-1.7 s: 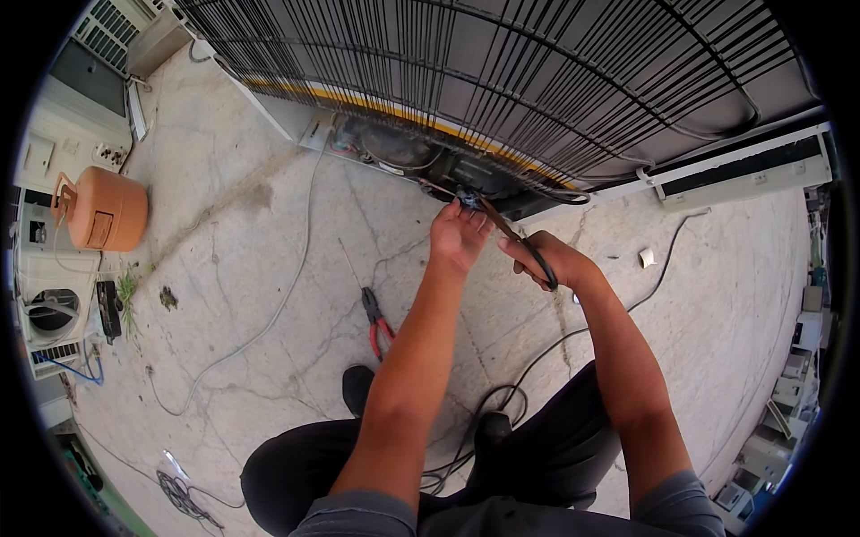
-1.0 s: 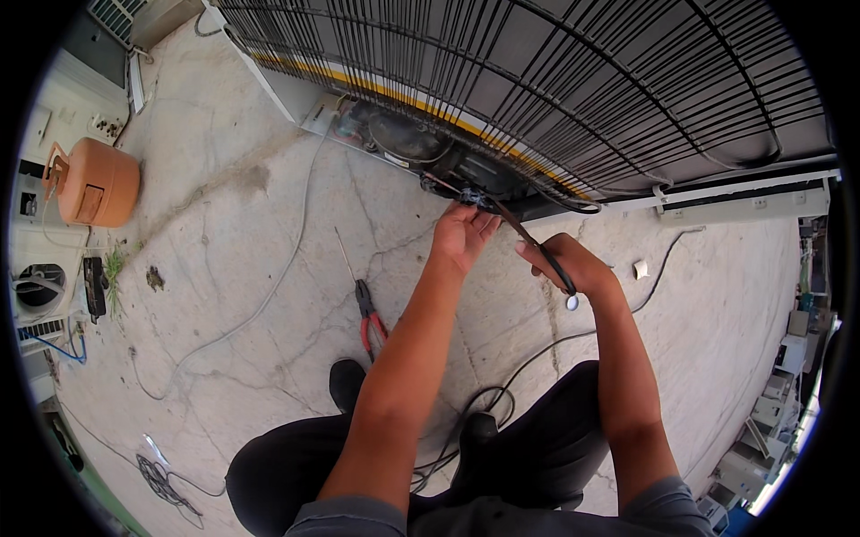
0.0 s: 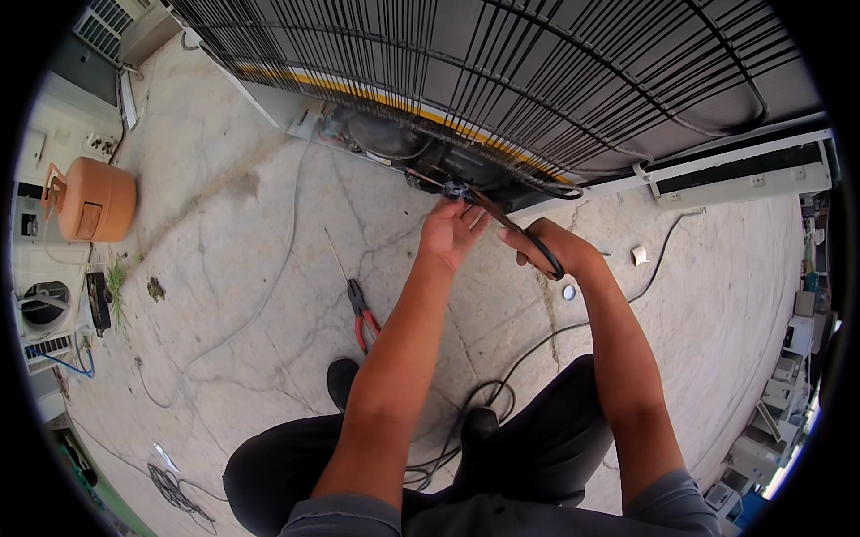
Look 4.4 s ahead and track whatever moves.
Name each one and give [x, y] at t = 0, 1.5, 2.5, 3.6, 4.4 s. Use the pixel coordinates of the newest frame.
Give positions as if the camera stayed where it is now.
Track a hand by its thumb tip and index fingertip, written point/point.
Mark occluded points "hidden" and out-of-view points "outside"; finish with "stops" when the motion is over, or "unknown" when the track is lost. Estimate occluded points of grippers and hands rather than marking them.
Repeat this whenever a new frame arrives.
black-handled metal scissors: [517, 231] [483, 223] [519, 258] [507, 294] [486, 284]
black foam pipe insulation: [465, 193] [458, 193] [461, 194] [460, 191] [446, 204]
left hand: [461, 201]/[462, 192] [448, 195]/[459, 189] [436, 185]/[448, 180] [446, 176]/[428, 174] [440, 201]/[438, 201]
right hand: [501, 235]/[530, 265] [482, 225]/[501, 229] [507, 268]/[532, 285] [495, 312]/[528, 311] [485, 315]/[510, 305]

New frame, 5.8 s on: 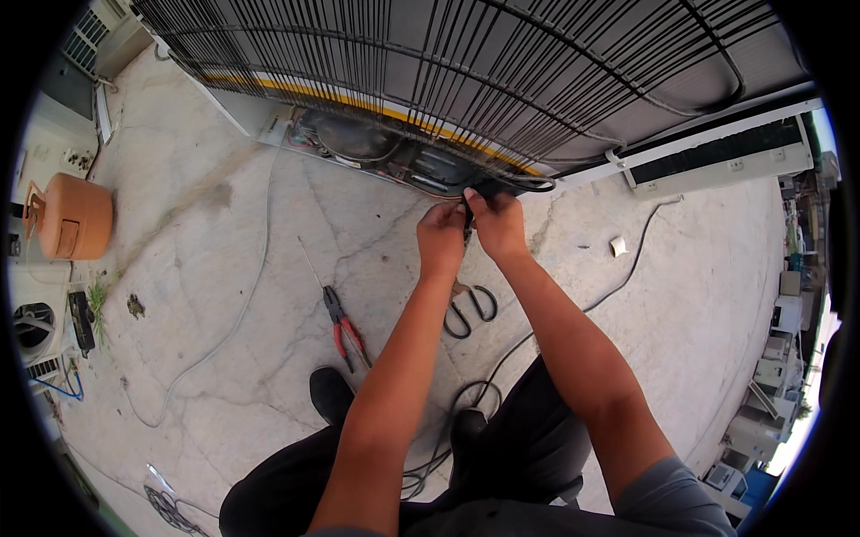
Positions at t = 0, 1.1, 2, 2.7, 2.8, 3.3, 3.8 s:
black foam pipe insulation: [469, 212] [505, 258] [422, 333] stops
left hand: [464, 209]/[466, 204] [503, 293]/[495, 294] [314, 417]/[314, 407] [367, 408]/[363, 408] [368, 408]/[365, 408] [381, 411]/[381, 407] [378, 400]/[377, 398]
right hand: [468, 191]/[475, 205] [497, 244]/[513, 267] [485, 173]/[463, 182] [448, 191]/[448, 196] [450, 192]/[449, 196] [435, 212]/[420, 244] [433, 216]/[416, 251]

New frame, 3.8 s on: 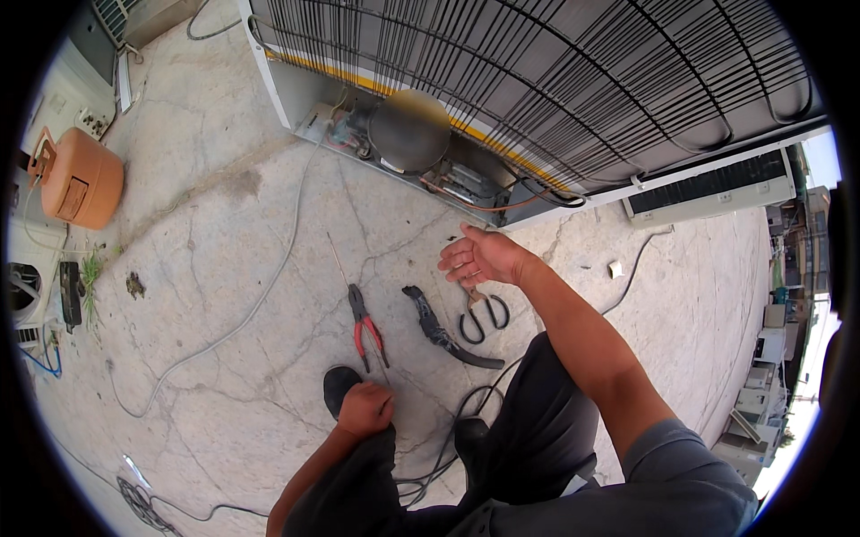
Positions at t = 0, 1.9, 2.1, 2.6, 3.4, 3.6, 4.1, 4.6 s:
black-handled metal scissors: [476, 297] [476, 297] [476, 297] [470, 298] [477, 299] [444, 300] [367, 530] [159, 517]
left hand: [391, 402]/[390, 400] [392, 401]/[393, 395] [390, 400]/[392, 394] [387, 398]/[391, 392] [392, 398]/[395, 392] [385, 373]/[387, 373] [310, 427]/[341, 432] [142, 335]/[163, 344]
right hand: [464, 225]/[442, 257] [470, 263]/[472, 259] [443, 291]/[453, 286] [468, 301]/[476, 291] [471, 324]/[491, 304] [443, 333]/[464, 314] outside [165, 533]/outside

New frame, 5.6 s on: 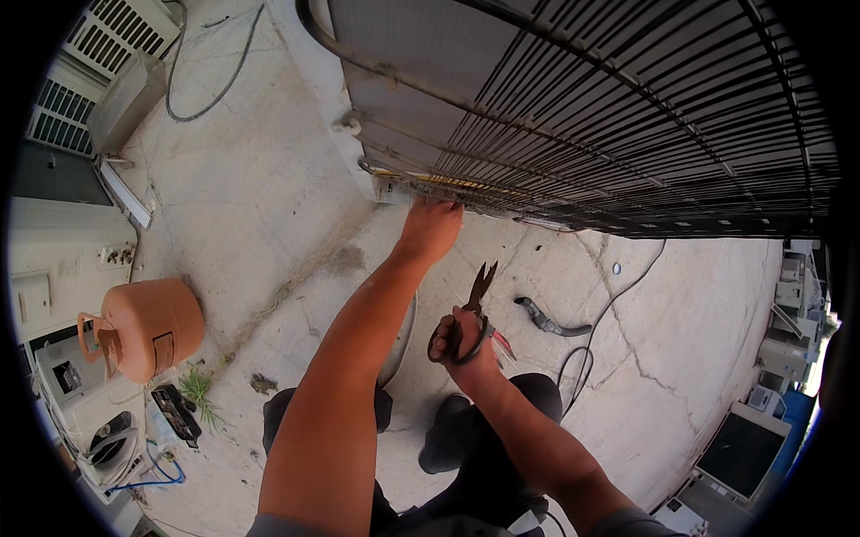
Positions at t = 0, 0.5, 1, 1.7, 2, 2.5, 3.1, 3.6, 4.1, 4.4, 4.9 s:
black-handled metal scissors: [472, 307] [543, 308] [498, 297] [444, 237] [445, 236] [440, 240] [441, 256] [446, 263] [448, 245] stops
left hand: [458, 224]/[453, 207] [465, 207]/[457, 204] [459, 207]/[450, 201] [446, 191]/[443, 191] [446, 194]/[444, 193] [447, 193]/[445, 197] [446, 216]/[447, 203] [431, 199]/[427, 210] [444, 197]/[450, 201] [444, 205]/[448, 211] [454, 263]/[440, 255]
right hand: [459, 314]/[453, 327] [531, 305]/[514, 319] [482, 298]/[478, 317] [429, 238]/[426, 251] [432, 240]/[428, 252] [428, 243]/[426, 259] [432, 267]/[428, 285] [435, 273]/[434, 290] [436, 250]/[433, 264] stops

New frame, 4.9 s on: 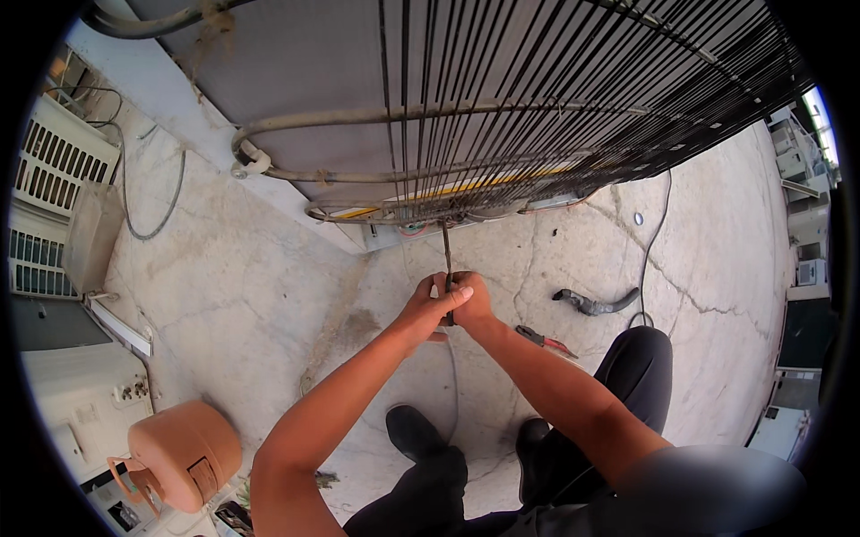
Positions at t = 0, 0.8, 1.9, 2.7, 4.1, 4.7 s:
black-handled metal scissors: [449, 273] [439, 270] [445, 267] [449, 268] [466, 357] [469, 359]
red-handled pliers: [540, 340] [540, 340] hidden hidden [539, 342] [465, 290]
left hand: [469, 289]/[451, 286] [452, 284]/[450, 280] [464, 285]/[458, 277] [465, 279]/[464, 278] [492, 386]/[463, 367] [448, 274]/[457, 273]
right hand: [438, 281]/[444, 294] [427, 283]/[435, 294] [435, 288]/[439, 292] [440, 276]/[445, 286] [536, 365]/[552, 342] [457, 312]/[458, 312]

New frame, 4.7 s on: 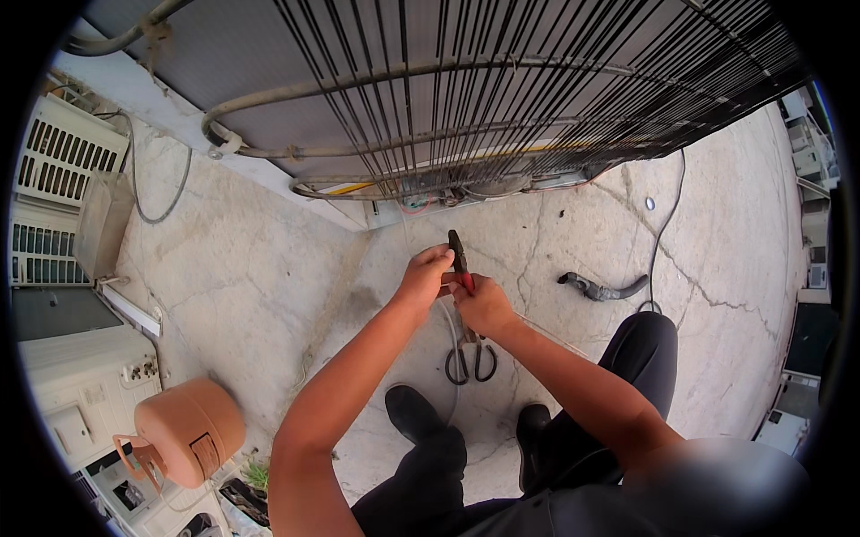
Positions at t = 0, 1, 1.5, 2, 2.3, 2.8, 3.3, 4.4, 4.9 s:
red-handled pliers: [462, 268] [448, 233] [446, 231] [446, 236] [448, 239] [440, 239] [450, 248] [448, 235] [446, 236]
left hand: [451, 253]/[460, 253] [437, 223]/[445, 213] [439, 224]/[446, 225] [445, 243]/[459, 247] [445, 246]/[460, 245] [448, 243]/[450, 251] [452, 252]/[457, 257] [447, 241]/[453, 246] [444, 242]/[445, 255]
right hand: [459, 292]/[460, 292] [443, 256]/[446, 257] [431, 252]/[423, 269] [439, 249]/[442, 255] [441, 251]/[451, 257] [431, 258]/[419, 267] [445, 272]/[454, 268] [440, 254]/[446, 255] [436, 259]/[441, 265]

